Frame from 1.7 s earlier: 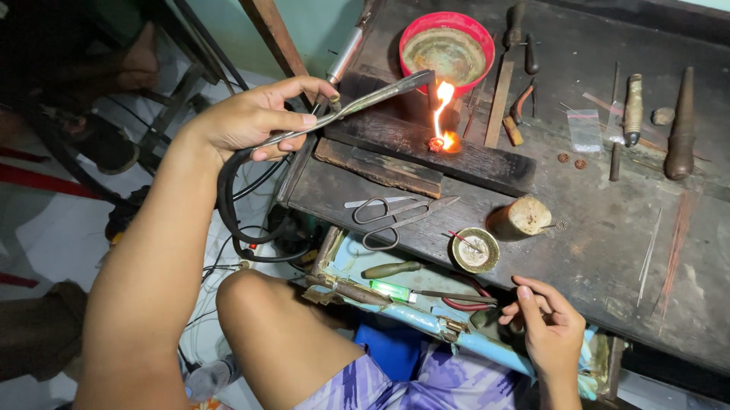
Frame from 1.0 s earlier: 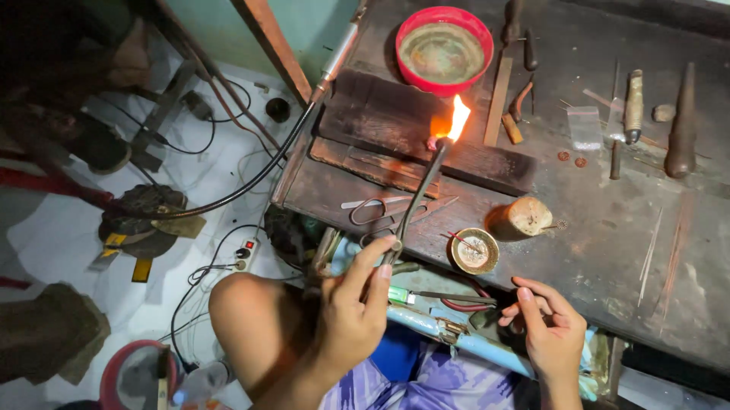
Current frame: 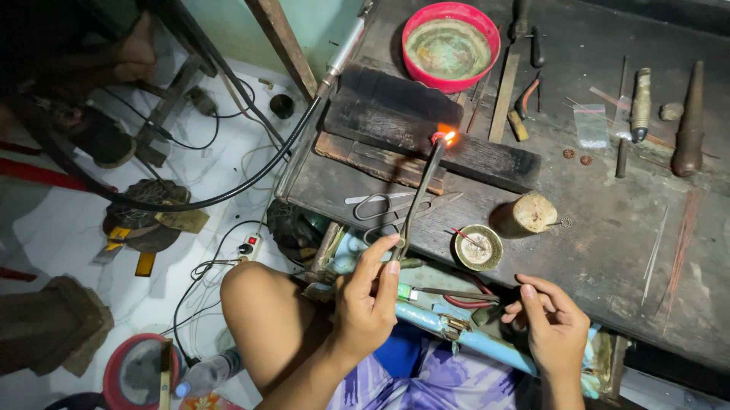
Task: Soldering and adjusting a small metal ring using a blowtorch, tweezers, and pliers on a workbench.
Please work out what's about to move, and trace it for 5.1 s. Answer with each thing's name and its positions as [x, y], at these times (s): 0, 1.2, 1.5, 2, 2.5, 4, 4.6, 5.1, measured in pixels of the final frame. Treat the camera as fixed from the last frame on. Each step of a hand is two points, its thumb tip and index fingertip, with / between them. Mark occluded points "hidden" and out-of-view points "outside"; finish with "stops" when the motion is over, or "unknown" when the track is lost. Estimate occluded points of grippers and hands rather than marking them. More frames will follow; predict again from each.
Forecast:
metal blowtorch with black hose: [407, 224] [130, 297] [144, 201] [279, 121] hidden hidden hidden hidden
metal scissors with loop handles: [397, 212] [397, 212] [397, 212] [397, 212] [397, 212] [406, 214] [449, 293] [614, 300]
left hand: [393, 266]/[397, 238] [132, 304]/[62, 311] [155, 205]/[157, 184] [292, 108]/[294, 110] [289, 143]/[292, 151] [389, 238]/[379, 218] [437, 328]/[433, 309] [512, 371]/[504, 349]
right hand: [527, 288]/[518, 278] [527, 288]/[518, 278] [527, 287]/[519, 277] [529, 289]/[521, 279] [525, 284]/[517, 273] [467, 360]/[471, 331] [496, 329]/[495, 298] [619, 301]/[599, 301]

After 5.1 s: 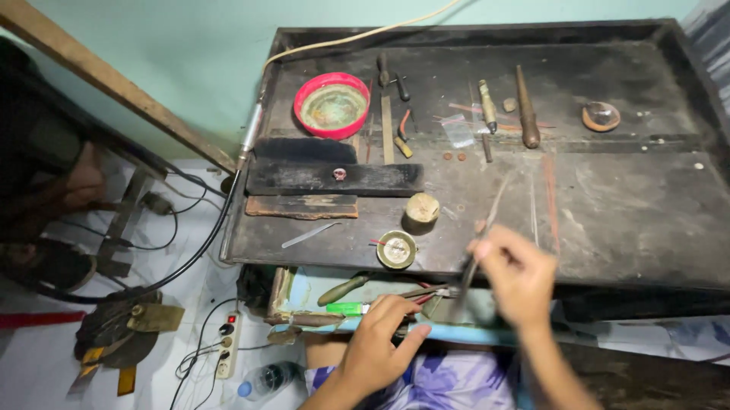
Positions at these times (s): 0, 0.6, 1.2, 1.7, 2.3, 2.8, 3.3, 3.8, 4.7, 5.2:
metal scissors with loop handles: [480, 245] [442, 111] [436, 123] stops
light blue tool drawer: [405, 303] [401, 303] [399, 329] stops
steel tweezers: [310, 233] [310, 233] [310, 233] [321, 228] [320, 185] [322, 179] [348, 178] [366, 229] [384, 251] [393, 252]
small ornate metal ring: [339, 174] [339, 174] [339, 174] [339, 174] [339, 174] [338, 173] [368, 176] [375, 217] [390, 246] [408, 249]
left hand: [426, 326]/[420, 313] [414, 340]/[398, 328] [412, 402]/[391, 385] [316, 237]/[316, 228] [313, 189]/[313, 185] [315, 184]/[314, 183] [334, 183]/[335, 185] [373, 226]/[377, 216] [386, 247]/[391, 252] [389, 247]/[395, 256]
right hand: [482, 244]/[474, 250] [431, 107]/[463, 101] [428, 119]/[463, 108] [490, 222]/[491, 219] [445, 242]/[447, 233] [444, 244]/[447, 233] [446, 242]/[449, 232] [447, 238]/[449, 231] stops

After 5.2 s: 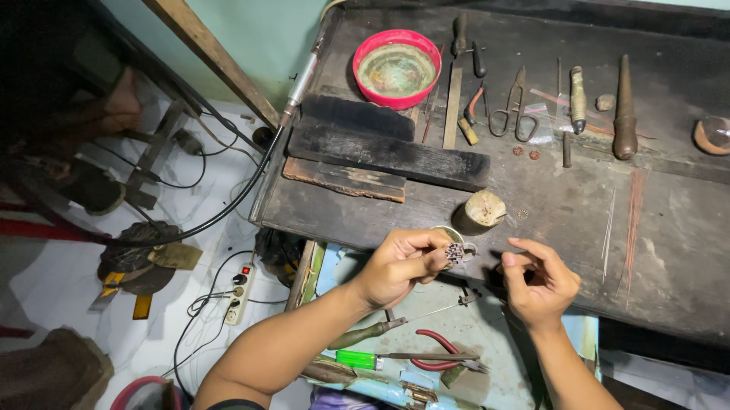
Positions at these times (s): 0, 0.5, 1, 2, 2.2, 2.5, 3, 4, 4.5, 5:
steel tweezers: [444, 255] [444, 244] [446, 239] [426, 201] [425, 203] [426, 205] [423, 203] [416, 192] [410, 191] [410, 189]
small ornate metal ring: [459, 253] [451, 233] [452, 221] [453, 194] [450, 196] [450, 197] [446, 200] [437, 186] [433, 182] [432, 180]
left hand: [446, 252]/[451, 263] [443, 255]/[442, 259] [442, 244]/[449, 249] [419, 207]/[424, 210] [418, 207]/[423, 211] [418, 205]/[423, 209] [407, 205]/[414, 210] [404, 197]/[407, 205] stops

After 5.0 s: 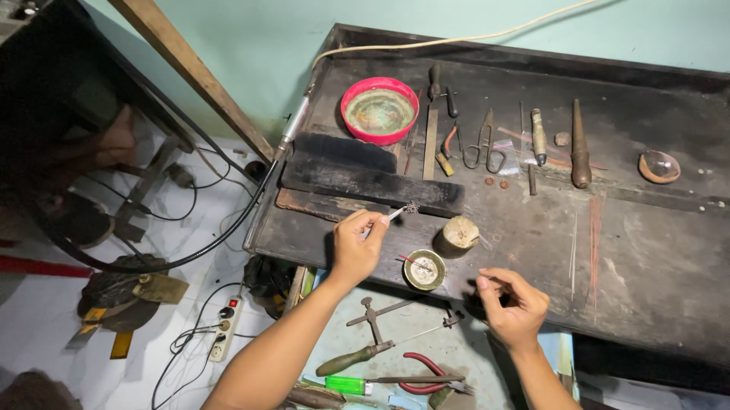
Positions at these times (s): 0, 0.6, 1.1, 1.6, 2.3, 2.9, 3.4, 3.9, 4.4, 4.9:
steel tweezers: [392, 215] [393, 215] [393, 214] [397, 215] [401, 198] [404, 191] [402, 182] [402, 174] [385, 172] [366, 120]
small ornate metal ring: [412, 207] [412, 207] [412, 206] [415, 210] [423, 209] [427, 208] [423, 198] [428, 176] [402, 157] [376, 115]
left hand: [384, 218]/[387, 227] [384, 218]/[387, 226] [385, 217]/[386, 226] [387, 217]/[391, 225] [384, 188]/[394, 193] [386, 181]/[398, 187] [385, 180]/[393, 183] [390, 178]/[394, 184] [377, 177]/[381, 178] [371, 120]/[368, 139]

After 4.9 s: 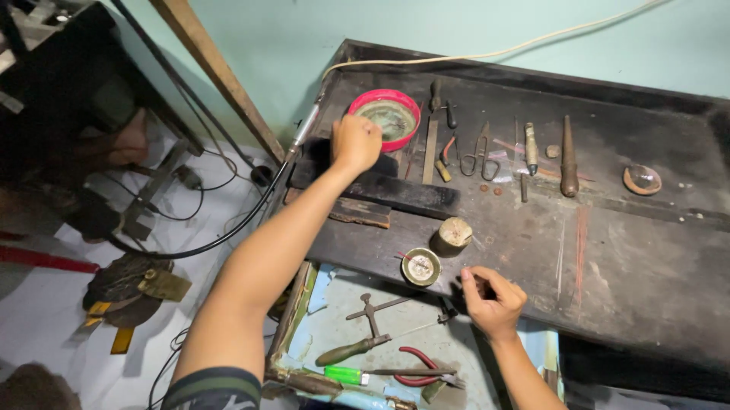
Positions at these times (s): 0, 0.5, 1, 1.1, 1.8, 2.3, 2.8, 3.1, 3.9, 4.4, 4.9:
steel tweezers: [372, 126] [380, 108] [380, 111] [380, 111] [380, 115] [376, 117] [375, 118] [374, 117] [377, 122] [379, 120] [392, 81]
small ornate metal ring: [381, 122] [384, 111] [382, 117] [381, 117] [378, 117] [377, 119] [377, 120] [376, 121] [381, 126] [379, 125] [392, 80]
left hand: [376, 126]/[372, 143] [365, 117]/[368, 114] [368, 116]/[371, 117] [368, 116]/[371, 116] [366, 111]/[366, 112] [365, 116]/[364, 114] [364, 118]/[363, 113] [366, 120]/[358, 117] [364, 118]/[359, 120] [371, 118]/[367, 115] [373, 83]/[372, 92]

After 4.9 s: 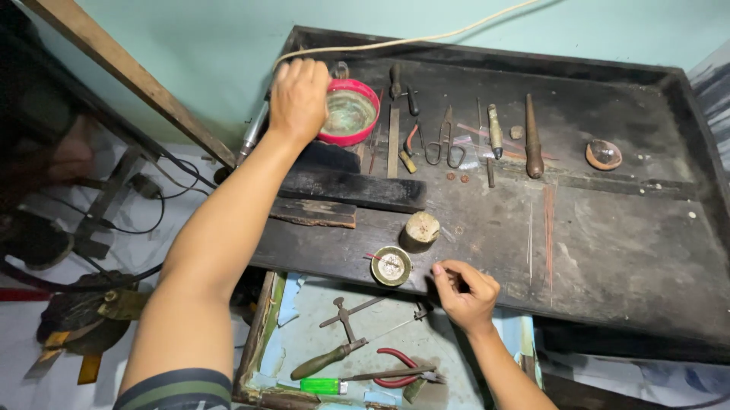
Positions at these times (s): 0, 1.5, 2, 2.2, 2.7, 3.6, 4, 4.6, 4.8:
steel tweezers: [331, 75] [388, 274] [338, 245] [327, 261] stops
small ornate metal ring: [340, 71] [410, 274] [424, 271] [417, 277] [387, 238] [322, 128] [320, 136] [330, 121] [326, 157]
left hand: [320, 76]/[319, 86] [382, 275]/[363, 292] [339, 251]/[330, 254] [355, 260]/[354, 250] [382, 256]/[382, 247] [316, 125]/[323, 128] [319, 133]/[321, 132] [326, 129]/[331, 133] [326, 155]/[329, 158]
right hand: [437, 266]/[440, 271] [407, 290]/[423, 268] [422, 280]/[429, 265] [419, 287]/[423, 271] [424, 292]/[432, 258] [440, 278]/[443, 262] [441, 280]/[443, 264] [446, 278]/[449, 264] [447, 281]/[451, 266]

